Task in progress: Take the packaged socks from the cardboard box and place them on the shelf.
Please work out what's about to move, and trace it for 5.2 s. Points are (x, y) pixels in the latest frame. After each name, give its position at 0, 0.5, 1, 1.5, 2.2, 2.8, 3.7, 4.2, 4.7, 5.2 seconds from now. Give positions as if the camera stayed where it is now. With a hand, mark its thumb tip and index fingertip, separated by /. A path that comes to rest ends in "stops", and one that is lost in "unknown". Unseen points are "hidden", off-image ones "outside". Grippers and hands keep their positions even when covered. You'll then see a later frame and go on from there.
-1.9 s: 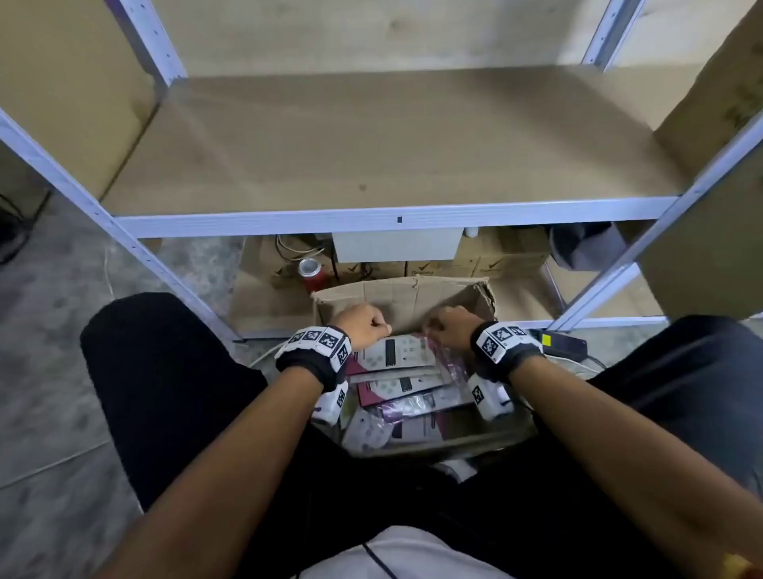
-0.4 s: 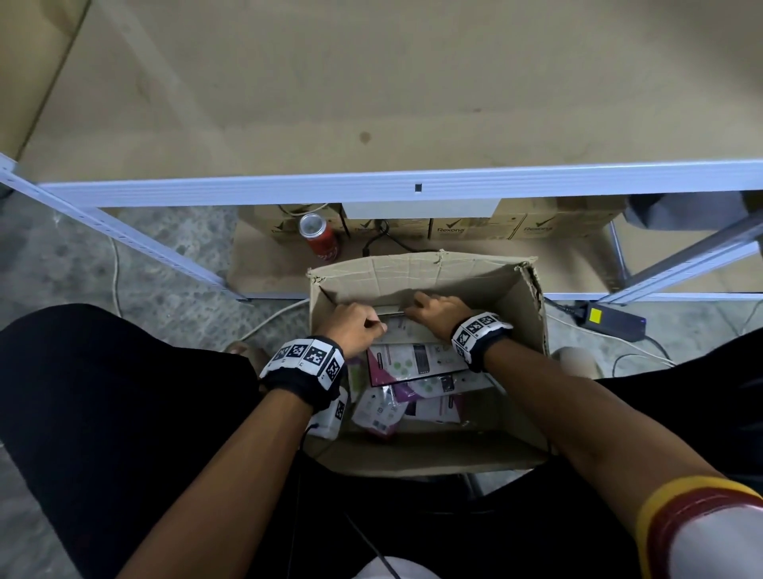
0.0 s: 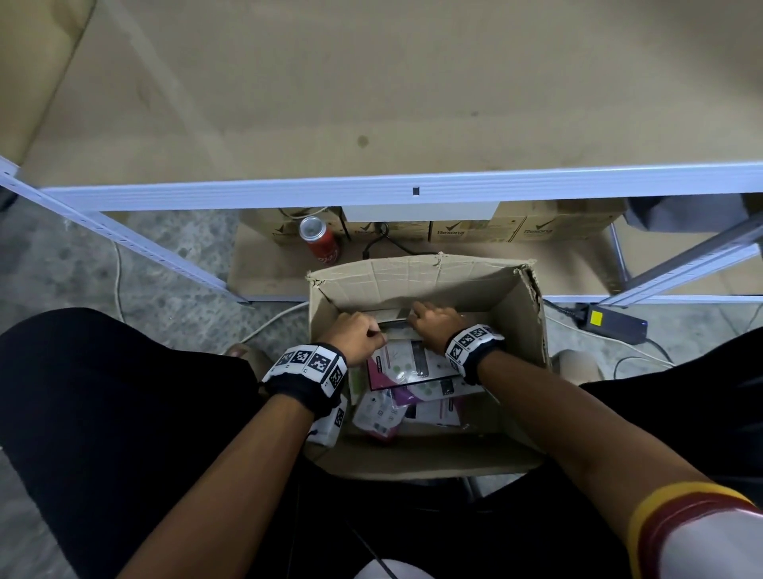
pink and white sock packages in clear plastic: (412, 363) (426, 368) (437, 412) (448, 416) (427, 395) (306, 177) (217, 27) outside (178, 25) (178, 25)
light green sock package: hidden (405, 306) (415, 306) (418, 318) (460, 322) (518, 176) (291, 11) outside (250, 3) (250, 3)
left hand: (385, 333)/(375, 344) (406, 363)/(405, 343) (411, 396)/(411, 390) (420, 394)/(420, 389) (409, 357)/(412, 356) (238, 198)/(243, 184) (186, 39)/(172, 36) (161, 2)/(146, 14) (246, 73)/(252, 84) (414, 337)/(411, 340)
right hand: (424, 330)/(413, 317) (441, 296)/(415, 280) (462, 292)/(449, 282) (462, 299)/(452, 291) (484, 287)/(476, 285) (574, 189)/(586, 180) (335, 32)/(346, 32) (294, 12)/outside (395, 119)/(392, 127) (461, 338)/(458, 335)

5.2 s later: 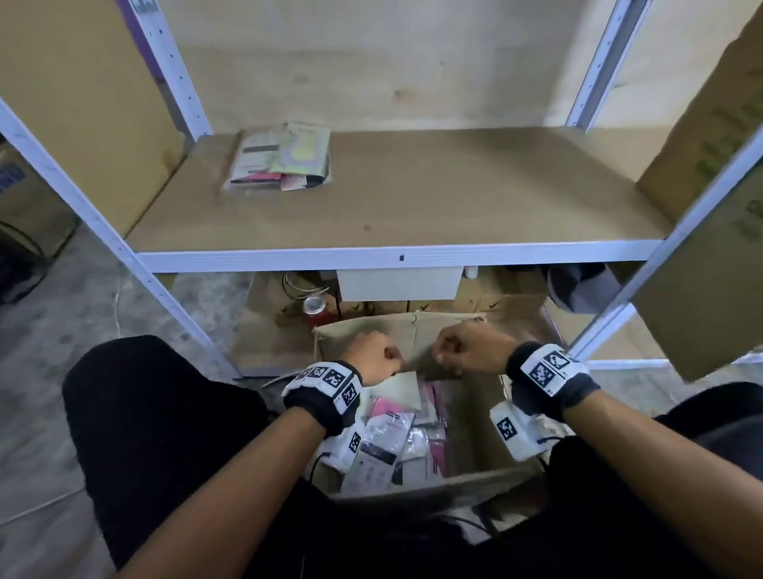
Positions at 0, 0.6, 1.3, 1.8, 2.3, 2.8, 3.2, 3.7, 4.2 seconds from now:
pink and white sock packages: hidden hidden (378, 401) (380, 405) (380, 400) (380, 403) (380, 409) (396, 407) (409, 412)
left hand: (404, 364)/(401, 369) (372, 382)/(359, 387) (368, 380)/(362, 390) (368, 391)/(363, 398) (367, 396)/(361, 400) (362, 399)/(357, 404) (362, 402)/(356, 405) (368, 406)/(358, 405) (363, 381)/(362, 384)
right hand: (439, 356)/(437, 357) (390, 394)/(388, 392) (395, 381)/(396, 380) (402, 391)/(404, 386) (405, 386)/(407, 384) (407, 393)/(408, 387) (404, 401)/(407, 398) (424, 393)/(426, 392) (438, 398)/(433, 389)

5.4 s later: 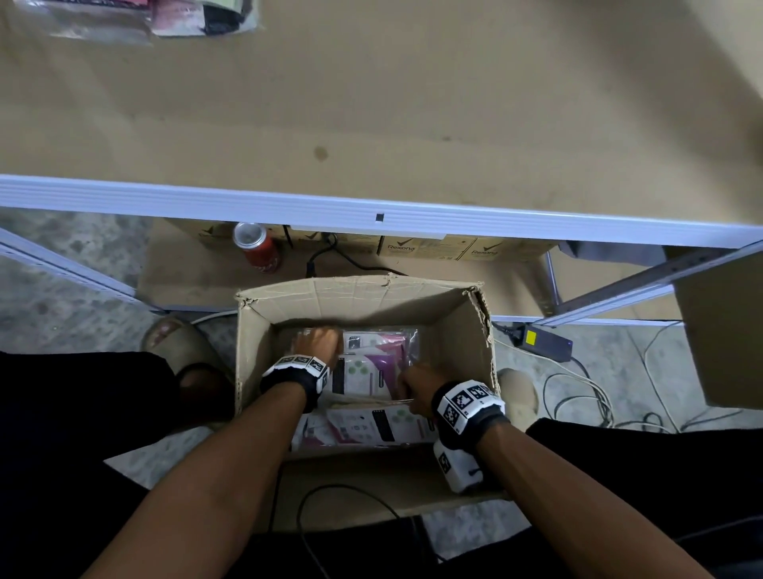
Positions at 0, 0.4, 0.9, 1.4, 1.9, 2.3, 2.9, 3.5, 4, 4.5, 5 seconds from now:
purple and white sock package: (364, 375) (352, 382) (335, 375) (220, 139) outside outside outside outside stops
pink and white sock packages: (381, 424) (380, 415) (399, 399) (468, 290) outside outside outside stops
left hand: (331, 350)/(337, 346) (341, 347)/(356, 352) (338, 315)/(347, 320) (152, 38)/outside outside outside outside (356, 372)/(352, 371) (339, 362)/(328, 367) (327, 359)/(320, 364) (333, 361)/(325, 367)
right hand: (418, 400)/(408, 397) (415, 379)/(402, 373) (459, 339)/(433, 344) (580, 263)/(576, 247) (370, 34)/(375, 6) outside outside (421, 315)/(417, 322) (370, 348)/(370, 351) (362, 370)/(357, 362) (370, 378)/(362, 349)

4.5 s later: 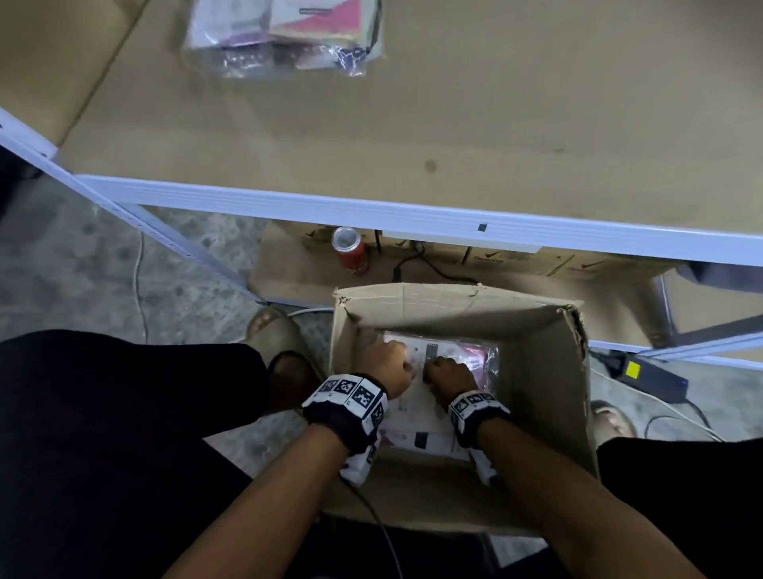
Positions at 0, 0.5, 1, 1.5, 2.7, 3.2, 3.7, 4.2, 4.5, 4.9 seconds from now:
pink and white sock packages: (422, 442) (422, 442) (422, 442) (422, 442) (431, 445) (429, 369) (432, 388) (431, 392) (440, 404) (418, 411)
white sock package with green label: (415, 406) (420, 396) (438, 372) (435, 375) (445, 375) (474, 360) (479, 361) (470, 354) (470, 337) (504, 337)
left hand: (408, 362)/(400, 367) (413, 365)/(405, 370) (409, 366)/(404, 370) (403, 368)/(399, 372) (414, 428)/(420, 407) (412, 348)/(418, 346) (412, 367)/(420, 354) (417, 376)/(424, 369) (431, 382)/(439, 387) (400, 390)/(402, 385)
right hand: (439, 379)/(433, 370) (446, 388)/(439, 357) (471, 384)/(474, 353) (463, 368)/(469, 355) (493, 370)/(487, 362) (506, 375)/(508, 351) (512, 377)/(514, 364) (520, 365)/(507, 338) (536, 342)/(516, 325) (613, 339)/(564, 325)

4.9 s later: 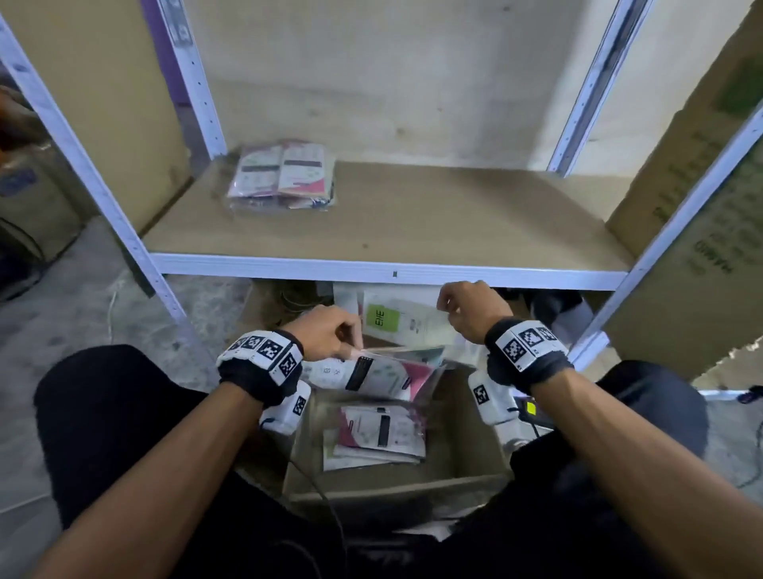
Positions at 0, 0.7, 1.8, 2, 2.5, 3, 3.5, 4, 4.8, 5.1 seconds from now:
pink and white sock packages: (370, 374) (306, 202) (258, 168) stops
white sock package with green label: (414, 325) (408, 225) (308, 171) stops
left hand: (357, 358)/(358, 352) (273, 207)/(274, 201) (257, 166)/(246, 167) (270, 162)/(269, 158) (370, 277)/(369, 280) (382, 373)/(374, 378) (384, 402)/(378, 409) (372, 407)/(362, 418) (369, 422)/(361, 432) (364, 437)/(359, 423)
right hand: (462, 310)/(440, 310) (436, 239)/(442, 229) (333, 163)/(335, 167) (361, 171)/(356, 175) (426, 257)/(421, 260) (411, 365)/(406, 372) (403, 408)/(406, 402) (404, 413)/(403, 395) (406, 419)/(407, 401) (418, 412)/(418, 407)

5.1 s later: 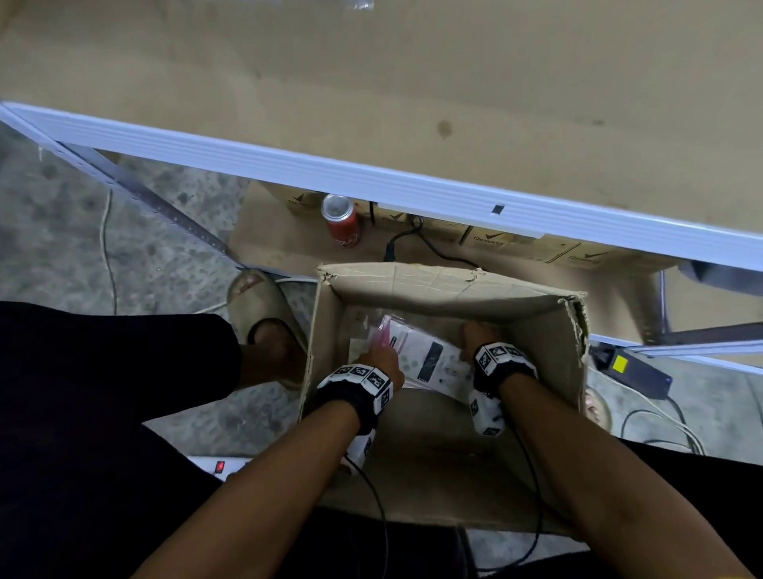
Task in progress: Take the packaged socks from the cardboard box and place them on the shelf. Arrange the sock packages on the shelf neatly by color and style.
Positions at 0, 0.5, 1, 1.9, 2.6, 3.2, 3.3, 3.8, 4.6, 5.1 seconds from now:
bunch of white green-label sock packages: hidden (430, 352) (427, 366) (427, 356) (408, 345) outside outside outside outside outside
pink and white sock packages: (426, 359) (427, 392) (421, 422) (427, 400) (479, 338) (603, 140) (615, 79) outside outside outside
left hand: (392, 370)/(389, 345) (385, 336)/(381, 340) (399, 347)/(404, 327) (410, 348)/(408, 338) (424, 304)/(426, 286) outside outside outside outside outside
right hand: (465, 351)/(468, 340) (460, 392)/(458, 382) (464, 420)/(459, 408) (472, 375)/(464, 369) (575, 341)/(547, 320) outside outside outside outside outside

